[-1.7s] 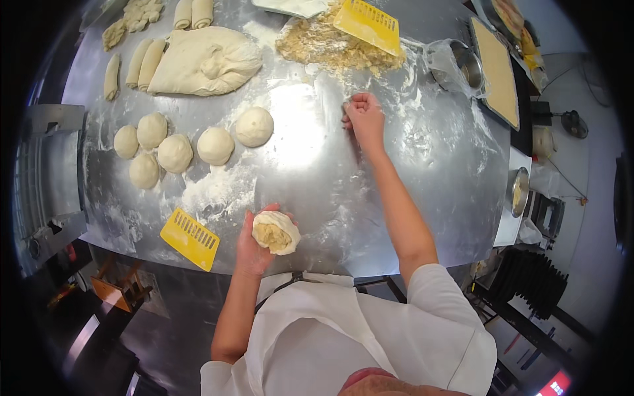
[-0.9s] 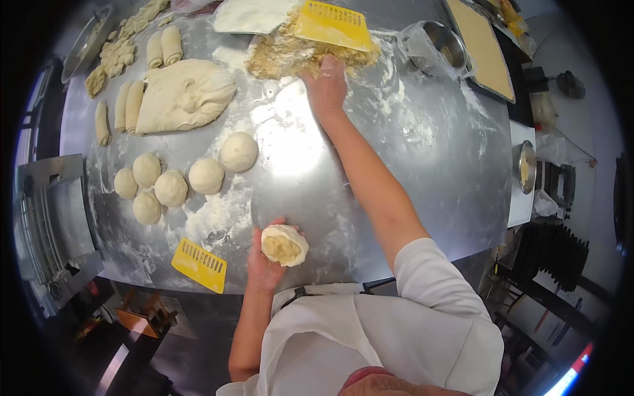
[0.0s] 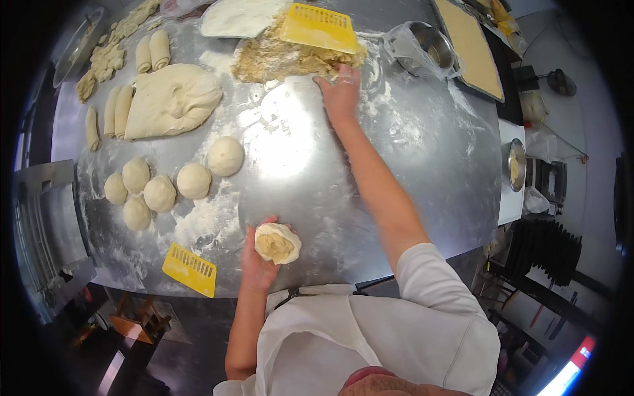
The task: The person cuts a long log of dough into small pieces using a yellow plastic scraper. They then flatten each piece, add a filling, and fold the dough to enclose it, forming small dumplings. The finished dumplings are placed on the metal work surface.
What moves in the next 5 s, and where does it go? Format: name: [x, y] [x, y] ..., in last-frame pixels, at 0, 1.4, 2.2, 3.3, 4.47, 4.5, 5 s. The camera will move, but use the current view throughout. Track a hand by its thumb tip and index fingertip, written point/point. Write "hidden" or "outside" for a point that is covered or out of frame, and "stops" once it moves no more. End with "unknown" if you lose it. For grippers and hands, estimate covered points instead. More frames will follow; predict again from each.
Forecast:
filled dough ball: [276, 244] [241, 235] [240, 233] [214, 274] [217, 263] [219, 266] [247, 276]
left hand: [248, 228]/[274, 219] [238, 219]/[245, 204] [243, 225]/[245, 206] [215, 261]/[216, 234] [198, 259]/[206, 236] [201, 257]/[209, 235] [219, 260]/[241, 243]
right hand: [324, 77]/[339, 68] [256, 231]/[247, 213] [243, 253]/[224, 213] [224, 289]/[185, 260] [204, 258]/[187, 240] [205, 268]/[185, 242] [241, 281]/[233, 252]

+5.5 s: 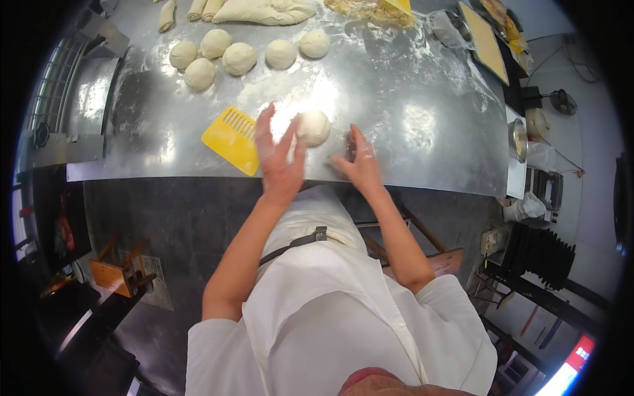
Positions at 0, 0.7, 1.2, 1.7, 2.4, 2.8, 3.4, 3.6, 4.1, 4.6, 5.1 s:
filled dough ball: [313, 129] [365, 37] [346, 38] stops
round dough ball: [200, 74] [200, 74] [200, 74] [200, 74] [200, 74] [200, 74] [193, 72] [222, 76] [267, 32] stops
round dough ball: [239, 58] [239, 58] [239, 58] [239, 58] [239, 58] [239, 58] [238, 62] [274, 60] [330, 16] stops
round dough ball: [280, 54] [280, 54] [280, 54] [280, 54] [280, 54] [280, 54] [280, 54] [280, 55] [281, 57] [285, 64] [311, 31]
round dough ball: [315, 44] [315, 44] [315, 44] [315, 44] [315, 44] [315, 44] [315, 44] [315, 44] [311, 45] [344, 45] [345, 38]
left hand: [300, 142]/[300, 119] [276, 160]/[281, 151] [300, 128]/[307, 115] [306, 117]/[312, 103] [264, 125]/[271, 114] [194, 107]/[184, 90] [199, 71]/[193, 68] [219, 69]/[215, 64] [284, 70]/[278, 38] [293, 52]/[281, 49] [236, 106]/[225, 84]
right hand: [330, 157]/[355, 127] [352, 47]/[378, 30] outside outside [240, 31]/[248, 27] [256, 51]/[261, 30] [230, 67]/[241, 51] [266, 51]/[276, 43] [306, 44]/[317, 22] [332, 43]/[343, 37] [325, 80]/[327, 72]

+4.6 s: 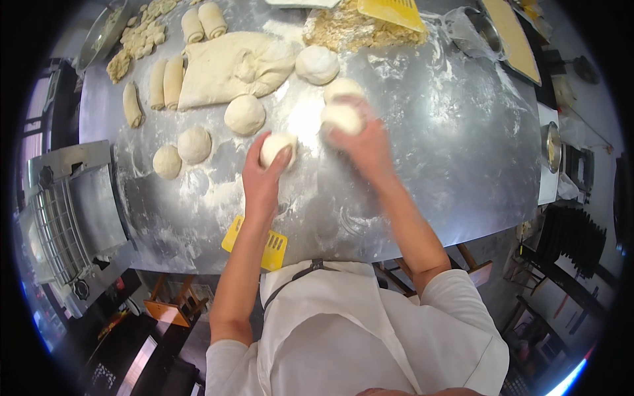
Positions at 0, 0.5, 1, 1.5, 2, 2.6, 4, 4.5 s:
yellow plastic scraper: [256, 243] [256, 243] [252, 240] [437, 246] [346, 200] [315, 182] [370, 179] [251, 232]
round dough ball: [278, 150] [296, 100] stops
round dough ball: [342, 119] [342, 98] stops
left hand: [282, 143]/[269, 131] [243, 210]/[223, 188] [255, 242]/[230, 220] [227, 224]/[211, 206] [225, 221]/[206, 205] [238, 187]/[223, 162] [277, 180]/[269, 154] [214, 244]/[195, 237]
right hand: [326, 126]/[339, 103] [329, 172]/[329, 152] [257, 236]/[264, 224] [446, 241]/[447, 238] [361, 198]/[364, 198] [328, 177]/[331, 173] [377, 187]/[378, 182] [252, 221]/[249, 213]

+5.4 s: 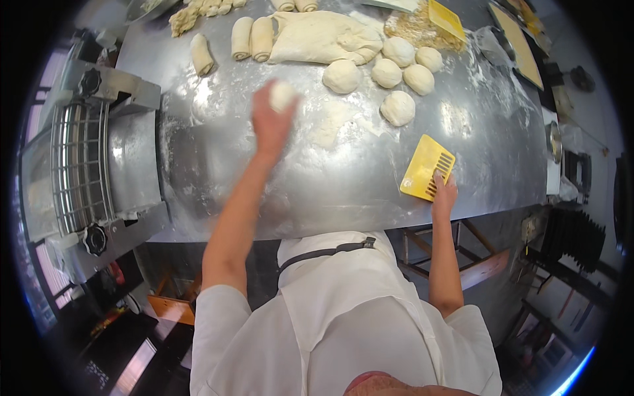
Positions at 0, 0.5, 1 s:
small dough ball: [281, 97] [299, 117] [315, 137]
left hand: [297, 100]/[275, 83] [347, 132]/[333, 98] [327, 119]/[311, 92]

